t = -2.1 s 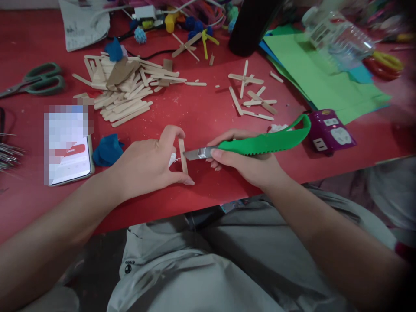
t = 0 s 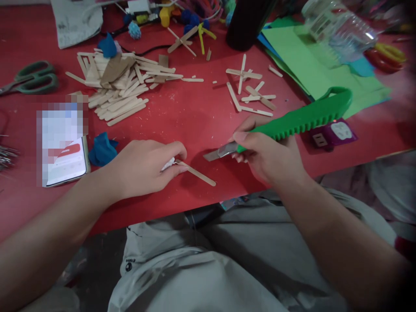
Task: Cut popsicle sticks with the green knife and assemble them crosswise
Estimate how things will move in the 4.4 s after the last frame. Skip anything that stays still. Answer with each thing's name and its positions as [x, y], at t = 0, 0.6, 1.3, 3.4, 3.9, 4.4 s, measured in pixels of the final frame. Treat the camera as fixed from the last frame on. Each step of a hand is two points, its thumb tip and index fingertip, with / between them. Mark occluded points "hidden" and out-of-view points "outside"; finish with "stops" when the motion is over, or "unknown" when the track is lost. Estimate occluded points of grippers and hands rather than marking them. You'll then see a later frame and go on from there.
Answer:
green utility knife: [278, 128] [265, 130] [267, 128] [279, 125] [271, 135] [265, 105]
wooden popsicle stick: [196, 173] [199, 171] [197, 169] [197, 161] [196, 167] [196, 166]
left hand: [184, 165]/[179, 160] [184, 165]/[178, 163] [186, 170]/[189, 173] [176, 161]/[175, 164] [182, 166]/[177, 163] [178, 164]/[174, 163]
right hand: [230, 134]/[239, 141] [217, 148]/[224, 153] [221, 149]/[222, 152] [221, 138]/[229, 145] [216, 154]/[228, 159] [219, 137]/[246, 153]

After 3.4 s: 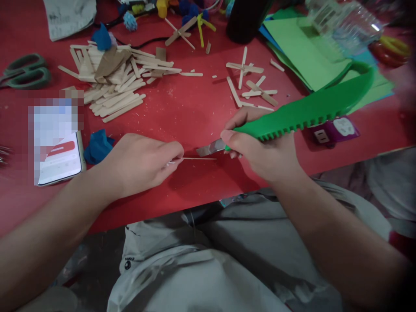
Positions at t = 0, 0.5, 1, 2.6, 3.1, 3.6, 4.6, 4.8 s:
green utility knife: [283, 120] [275, 130] [268, 99] [230, 125] stops
crumpled white tissue: [291, 124] [291, 124] [291, 124] [291, 124] [291, 124] [282, 121] [207, 149] [206, 156]
small white tissue wad: hidden [168, 162] [167, 159] [164, 159] [164, 159] [164, 158] [157, 155] [157, 155]
left hand: [174, 159]/[173, 162] [181, 164]/[176, 161] [177, 161]/[173, 160] [178, 160]/[172, 160] [175, 160]/[169, 165] [176, 159]/[171, 162] [192, 149]/[181, 163] [191, 150]/[181, 163]
right hand: [221, 134]/[229, 142] [216, 151]/[228, 156] [219, 133]/[247, 150] unknown

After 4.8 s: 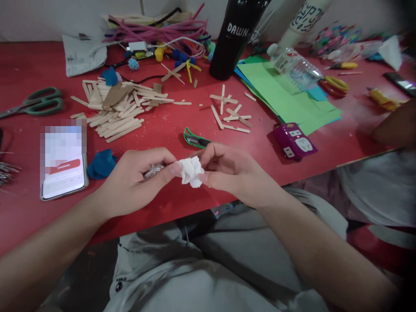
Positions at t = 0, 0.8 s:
crumpled white tissue: [191, 171] [193, 159]
small white tissue wad: [154, 171] [149, 162]
right hand: [195, 180]/[207, 171] [213, 163]/[211, 160]

